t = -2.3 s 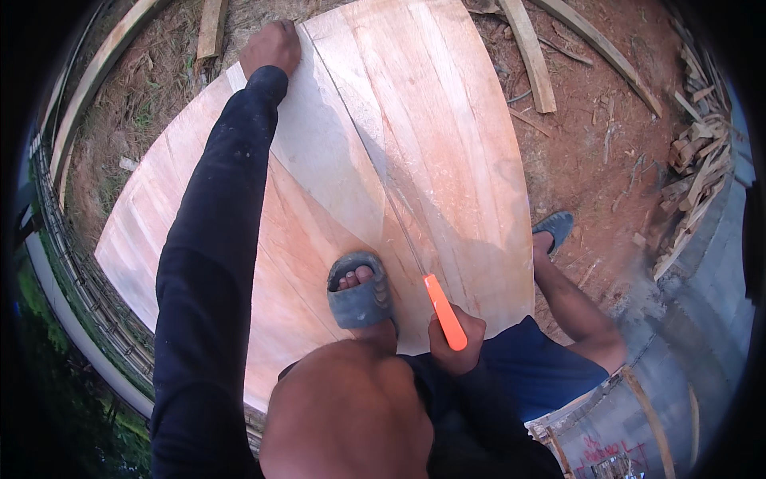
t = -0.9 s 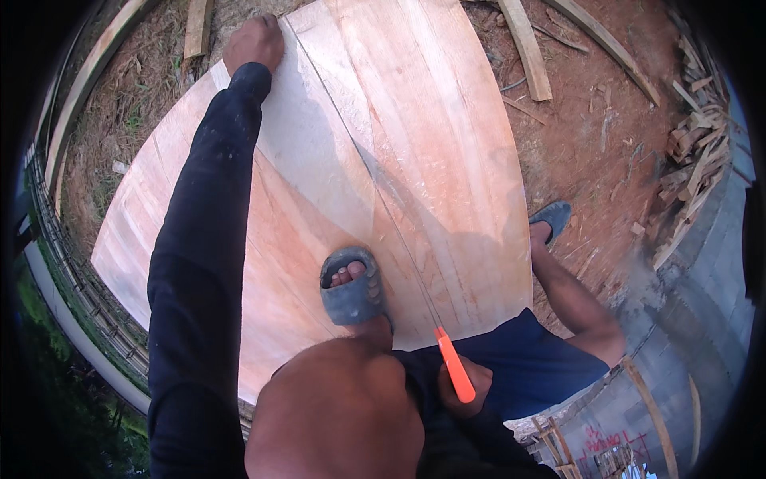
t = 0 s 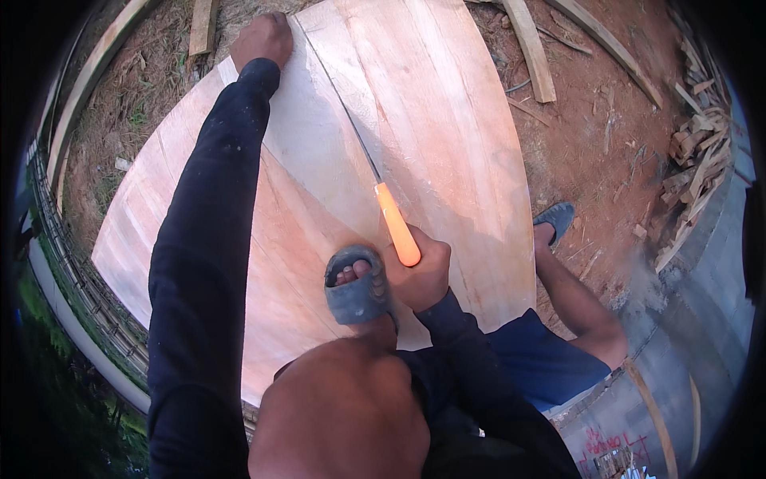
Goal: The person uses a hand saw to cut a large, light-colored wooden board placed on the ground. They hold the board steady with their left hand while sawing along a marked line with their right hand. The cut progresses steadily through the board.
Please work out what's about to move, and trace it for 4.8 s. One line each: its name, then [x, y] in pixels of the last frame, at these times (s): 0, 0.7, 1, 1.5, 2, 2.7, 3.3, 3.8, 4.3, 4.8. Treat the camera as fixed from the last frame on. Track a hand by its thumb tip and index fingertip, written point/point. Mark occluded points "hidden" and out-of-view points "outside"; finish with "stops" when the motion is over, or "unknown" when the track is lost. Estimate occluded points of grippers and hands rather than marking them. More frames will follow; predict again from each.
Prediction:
hand saw with orange handle: [383, 192] [389, 208] [396, 206] [374, 205] [395, 188] [455, 347] [437, 306] [387, 192] [391, 185] [448, 321]
left hand: [275, 14]/[268, 26] [273, 11]/[265, 24] [323, 131]/[298, 99] [333, 203]/[284, 160] [345, 190]/[303, 151] [347, 165]/[316, 138] [346, 161]/[314, 134] unknown
right hand: [401, 252]/[399, 248] [401, 253]/[401, 247] [399, 252]/[404, 224] [388, 254]/[391, 220] [410, 237]/[410, 231] [456, 375]/[457, 377] [442, 337]/[441, 336] [403, 247]/[409, 251] [408, 251]/[415, 256] [450, 344]/[448, 336]

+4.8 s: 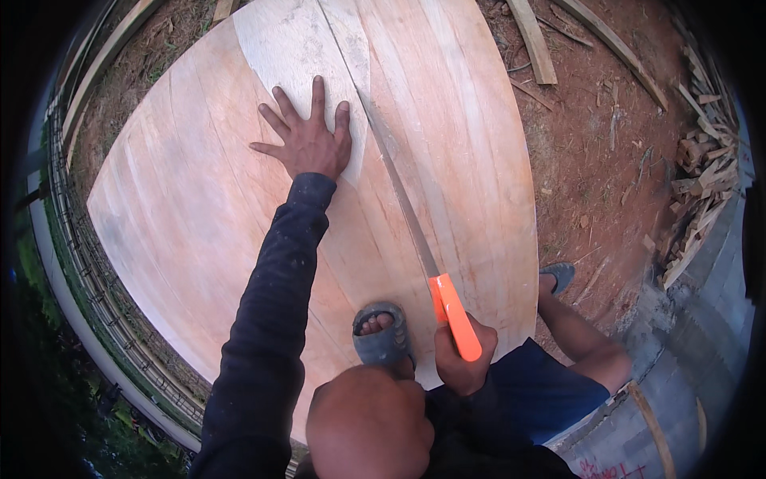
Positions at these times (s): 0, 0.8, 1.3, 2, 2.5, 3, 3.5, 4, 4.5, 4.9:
hand saw with orange handle: [439, 281] [383, 111] [423, 237] [393, 169] [448, 310] [439, 294] [391, 162] [391, 117] [428, 255] [433, 274]
right hand: [439, 311]/[438, 301] [396, 181]/[402, 191] [424, 282]/[425, 280] [408, 234]/[412, 236] [447, 334]/[444, 324] [437, 321]/[436, 312] [405, 230]/[408, 226] [398, 183]/[404, 189] [430, 295]/[431, 294] [437, 311]/[436, 309]

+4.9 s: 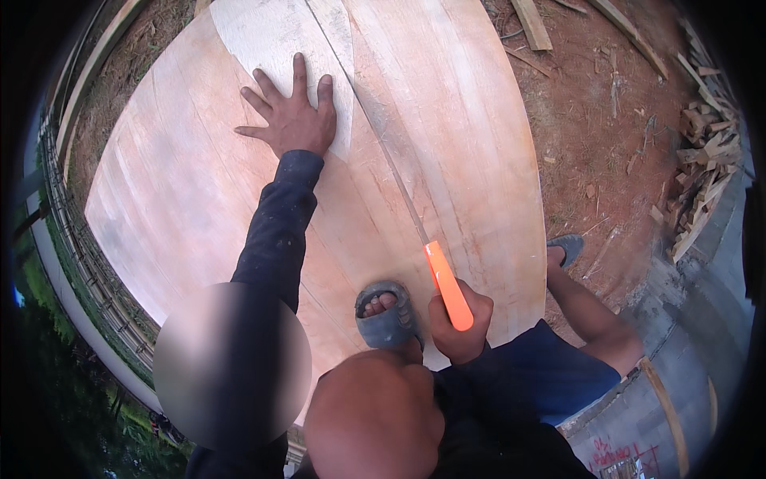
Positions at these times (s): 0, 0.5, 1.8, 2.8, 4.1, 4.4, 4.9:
hand saw with orange handle: [432, 248] [377, 120] [403, 200] [386, 123] [385, 112] [460, 324] [437, 271]
right hand: [439, 288]/[438, 286] [396, 190]/[398, 184] [416, 252]/[416, 240] [405, 191]/[413, 202] [402, 185]/[407, 191] [461, 346]/[459, 330] [441, 306]/[439, 291]

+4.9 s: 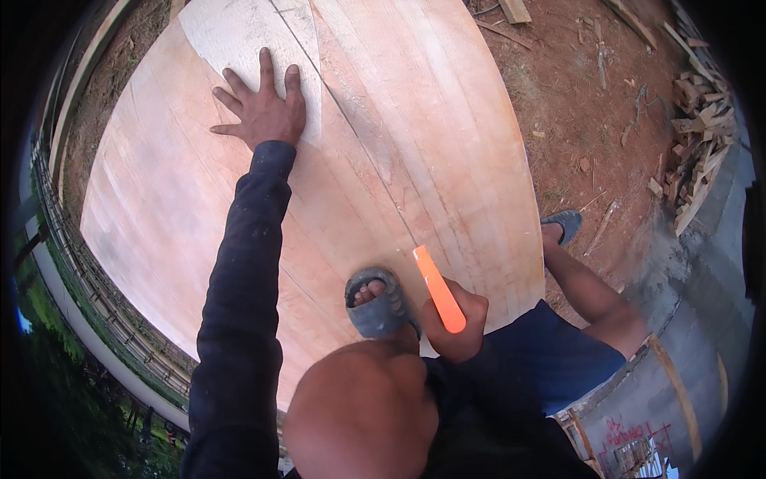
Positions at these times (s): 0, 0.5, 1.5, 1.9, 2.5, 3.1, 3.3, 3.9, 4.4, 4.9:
hand saw with orange handle: [421, 253] [368, 162] [367, 154] [441, 314] [448, 317] [452, 306] [373, 124] [376, 136] [399, 190] [451, 300]
right hand: [429, 290]/[425, 274] [386, 223]/[392, 194] [382, 227]/[383, 202] [435, 334]/[444, 304] [452, 343]/[450, 324] [452, 327]/[450, 317] [393, 197]/[395, 189] [397, 204]/[399, 200] [417, 245]/[418, 244] [454, 317]/[451, 310]

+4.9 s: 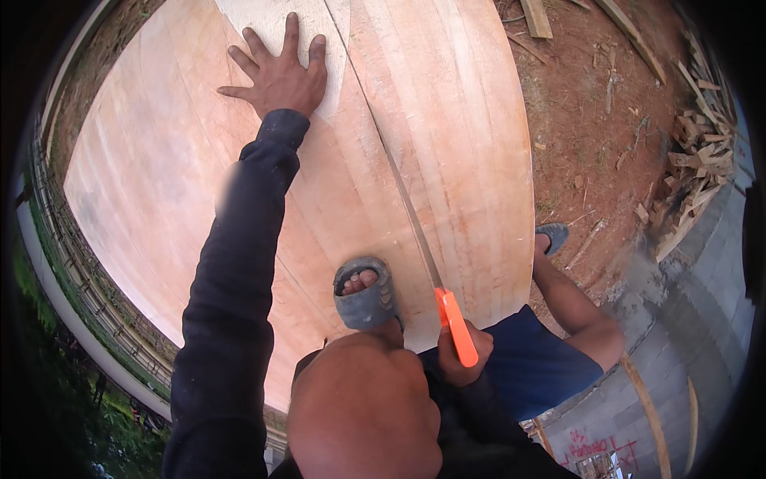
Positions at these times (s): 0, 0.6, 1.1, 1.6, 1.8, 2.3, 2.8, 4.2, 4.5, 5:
hand saw with orange handle: [443, 296] [446, 302] [453, 332] [440, 292] [441, 293] [452, 329] [445, 302] [419, 223] [441, 284] [414, 213]
right hand: [445, 314]/[443, 306] [445, 324]/[444, 312] [451, 345]/[452, 337] [440, 315]/[439, 307] [440, 318]/[440, 306] [451, 349]/[452, 336] [446, 321]/[445, 315] [425, 277]/[427, 259] [441, 315]/[443, 311] [423, 262]/[425, 263]

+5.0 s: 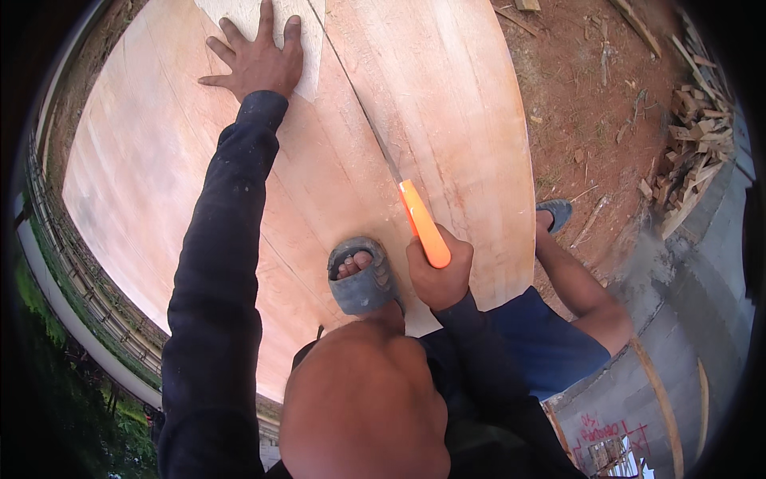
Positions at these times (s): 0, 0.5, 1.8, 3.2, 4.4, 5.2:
hand saw with orange handle: [406, 188] [386, 133] [420, 217] [454, 303] [442, 284] [382, 189]
right hand: [418, 240]/[420, 240] [400, 198]/[404, 195] [427, 261]/[428, 260] [457, 327]/[456, 318] [445, 314]/[446, 303] [386, 239]/[398, 201]

